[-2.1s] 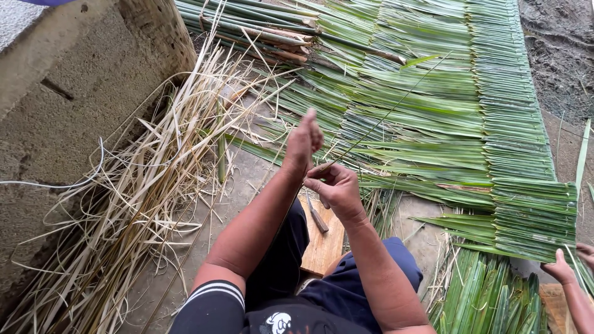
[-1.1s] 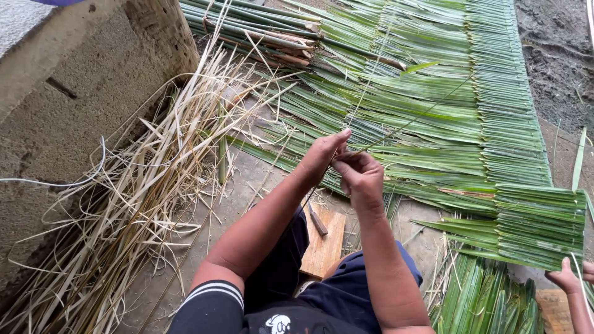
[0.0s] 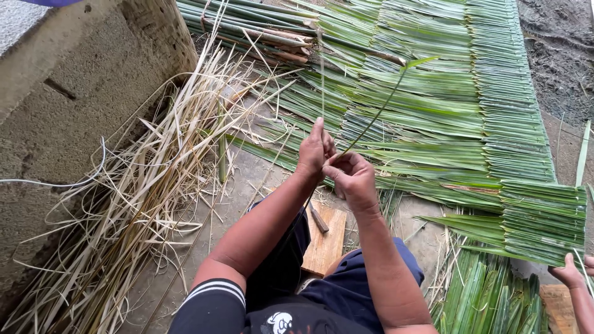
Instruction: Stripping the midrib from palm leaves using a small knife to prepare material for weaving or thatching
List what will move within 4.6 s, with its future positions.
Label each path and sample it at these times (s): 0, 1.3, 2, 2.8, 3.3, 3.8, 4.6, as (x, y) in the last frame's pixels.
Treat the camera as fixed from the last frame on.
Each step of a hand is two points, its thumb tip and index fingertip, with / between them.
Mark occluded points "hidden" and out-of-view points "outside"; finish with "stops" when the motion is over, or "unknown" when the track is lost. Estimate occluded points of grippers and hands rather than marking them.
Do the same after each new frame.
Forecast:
pale inner strip of palm stalk: (322, 93) (360, 105) hidden hidden (310, 85) (357, 89) (363, 88)
green outer strip of palm stalk: (349, 148) (362, 148) (353, 151) (354, 152) (354, 149) (366, 145) (368, 145)
left hand: (319, 117)/(326, 146) (326, 112)/(332, 138) (331, 112)/(337, 140) (319, 109)/(326, 133) (316, 121)/(323, 139) (335, 116)/(343, 141) (329, 114)/(336, 140)
right hand: (324, 167)/(332, 161) (337, 162)/(344, 159) (324, 168)/(332, 163) (328, 169)/(334, 166) (332, 166)/(338, 163) (344, 158)/(353, 154) (343, 159)/(352, 154)

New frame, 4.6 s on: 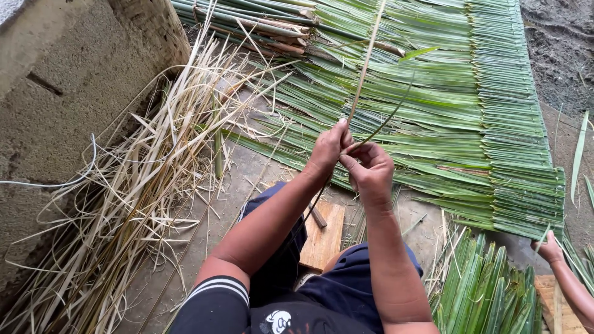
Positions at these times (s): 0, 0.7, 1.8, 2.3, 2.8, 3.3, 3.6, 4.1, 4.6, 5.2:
pale inner strip of palm stalk: (361, 82) (343, 100) (310, 82) (344, 85) (326, 86) (324, 88) (319, 86) (323, 88) (357, 91) (366, 95)
green outer strip of palm stalk: (367, 140) (371, 143) (360, 148) (368, 144) (365, 148) (360, 139) (360, 148) (364, 142) (373, 141) (382, 144)
left hand: (327, 109)/(333, 135) (325, 106)/(335, 133) (321, 112)/(330, 136) (335, 117)/(343, 142) (325, 104)/(339, 127) (325, 118)/(335, 141) (313, 102)/(326, 125) (323, 111)/(333, 139) (345, 123)/(350, 147) (351, 127)/(355, 153)
right hand: (341, 155)/(350, 150) (339, 155)/(346, 153) (332, 171)/(341, 164) (336, 161)/(347, 156) (323, 171)/(331, 165) (333, 159)/(344, 151) (323, 174)/(331, 168) (330, 168)/(341, 161) (344, 157)/(354, 152) (332, 164)/(342, 158)

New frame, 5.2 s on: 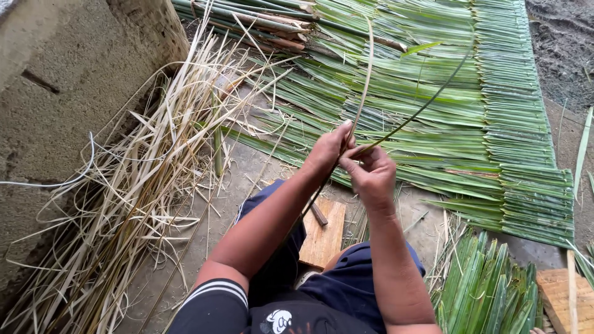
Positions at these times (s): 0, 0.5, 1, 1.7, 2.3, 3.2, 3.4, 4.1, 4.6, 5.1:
pale inner strip of palm stalk: (366, 88) (308, 88) (337, 86) (343, 87) (331, 81) (315, 105) (289, 100) (289, 107) (239, 123) (230, 157)
green outer strip of palm stalk: (382, 139) (359, 138) (368, 135) (370, 137) (361, 141) (334, 144) (321, 142) (329, 155) (302, 172) (293, 183)
left hand: (351, 121)/(355, 148) (314, 115)/(324, 136) (336, 114)/(346, 139) (328, 112)/(338, 139) (326, 107)/(338, 135) (290, 136)/(302, 158) (282, 150)/(290, 170) (288, 179)/(293, 197) (259, 183)/(266, 195) (249, 208)/(258, 221)
right hand: (332, 159)/(341, 154) (329, 163)/(339, 158) (343, 150)/(350, 148) (341, 157)/(349, 152) (323, 172)/(333, 165) (298, 187)/(307, 182) (291, 190)/(299, 183) (284, 215)/(289, 205) (270, 251)/(273, 244) (269, 266)/(274, 262)

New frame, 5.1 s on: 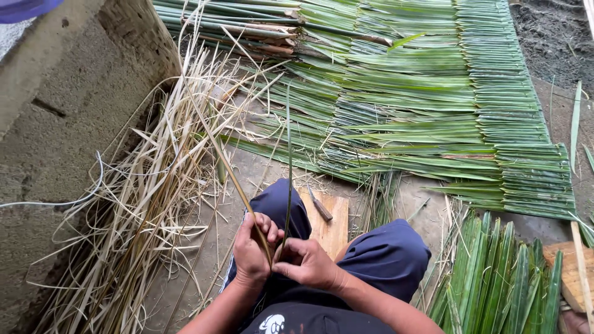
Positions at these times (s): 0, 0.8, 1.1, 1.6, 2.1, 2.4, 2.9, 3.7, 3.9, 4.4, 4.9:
small knife with wooden handle: (320, 207) (320, 207) (320, 207) (320, 207) (320, 207) (320, 207) (320, 207) (317, 185) (315, 189) (326, 189) (347, 124)
pale inner strip of palm stalk: (227, 167) (230, 122) (192, 175) hidden hidden hidden hidden hidden hidden hidden hidden
green outer strip of palm stalk: (290, 186) (330, 264) (515, 220) hidden hidden hidden hidden hidden hidden hidden hidden
thin brownish palm midrib: (202, 241) (202, 241) (202, 241) (202, 241) (224, 221) (228, 224) (215, 232) (260, 158) (273, 132) (272, 132) (254, 158)
left hand: (250, 214)/(259, 225) (225, 190)/(233, 191) (184, 212)/(188, 218) (172, 295)/(160, 290) (216, 232)/(217, 232) (219, 238)/(220, 238) (213, 245)/(215, 245) (247, 187)/(251, 186) (264, 171)/(262, 167) (262, 176)/(259, 178) (245, 205)/(246, 204)
right hand: (273, 268)/(277, 263) (338, 252)/(336, 253) (490, 238)/(488, 228) (462, 333)/(462, 333) outside outside (573, 248)/(571, 244) (323, 206)/(323, 200) (318, 214)/(318, 206) (324, 200)/(324, 198) (344, 144)/(342, 148)

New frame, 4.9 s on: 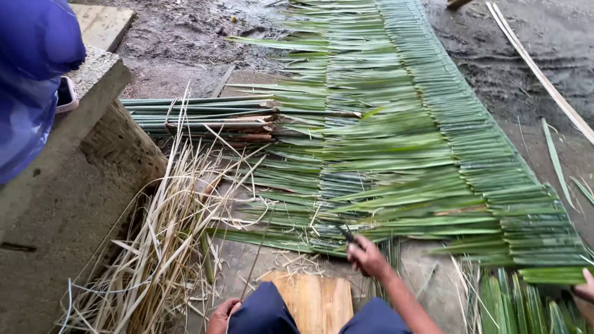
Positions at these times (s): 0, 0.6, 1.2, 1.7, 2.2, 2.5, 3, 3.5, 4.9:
small knife with wooden handle: (352, 240) (312, 277) (313, 277) (317, 290) (362, 251) (324, 291) (326, 291) (329, 288) (351, 278)
thin brownish palm midrib: (249, 278) (262, 259) (288, 251) (291, 259) (279, 272) (290, 264) (296, 267) (297, 268) (300, 274)
left hand: (239, 305)/(242, 302) (259, 262)/(263, 254) (282, 256)/(288, 259) (285, 268)/(288, 267) (269, 285)/(272, 287) (284, 272)/(291, 265) (291, 274)/(296, 271) (292, 277)/(296, 272) (293, 280)/(296, 287)
right hand: (349, 248)/(348, 251) (293, 249)/(285, 243) (295, 247)/(287, 245) (294, 263)/(292, 263) (352, 224)/(343, 219) (307, 262)/(302, 251) (304, 263)/(302, 260) (307, 256)/(308, 258) (341, 242)/(330, 233)

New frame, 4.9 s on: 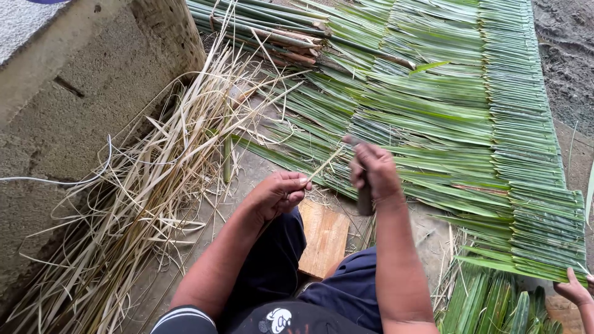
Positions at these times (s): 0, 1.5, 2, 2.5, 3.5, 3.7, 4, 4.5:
small knife with wooden handle: (364, 184) (358, 195) (341, 200) (368, 191) (377, 189) (341, 204) (345, 203) (337, 206)
left hand: (307, 180)/(309, 186) (313, 172)/(317, 175) (314, 173)/(317, 177) (313, 173)/(317, 178) stops
right hand: (360, 149)/(349, 139) (346, 163)/(339, 151) (324, 173)/(315, 169) (358, 160)/(348, 149) (369, 156)/(359, 146) (327, 178)/(319, 165) (329, 173)/(322, 166) (320, 180)/(312, 173)

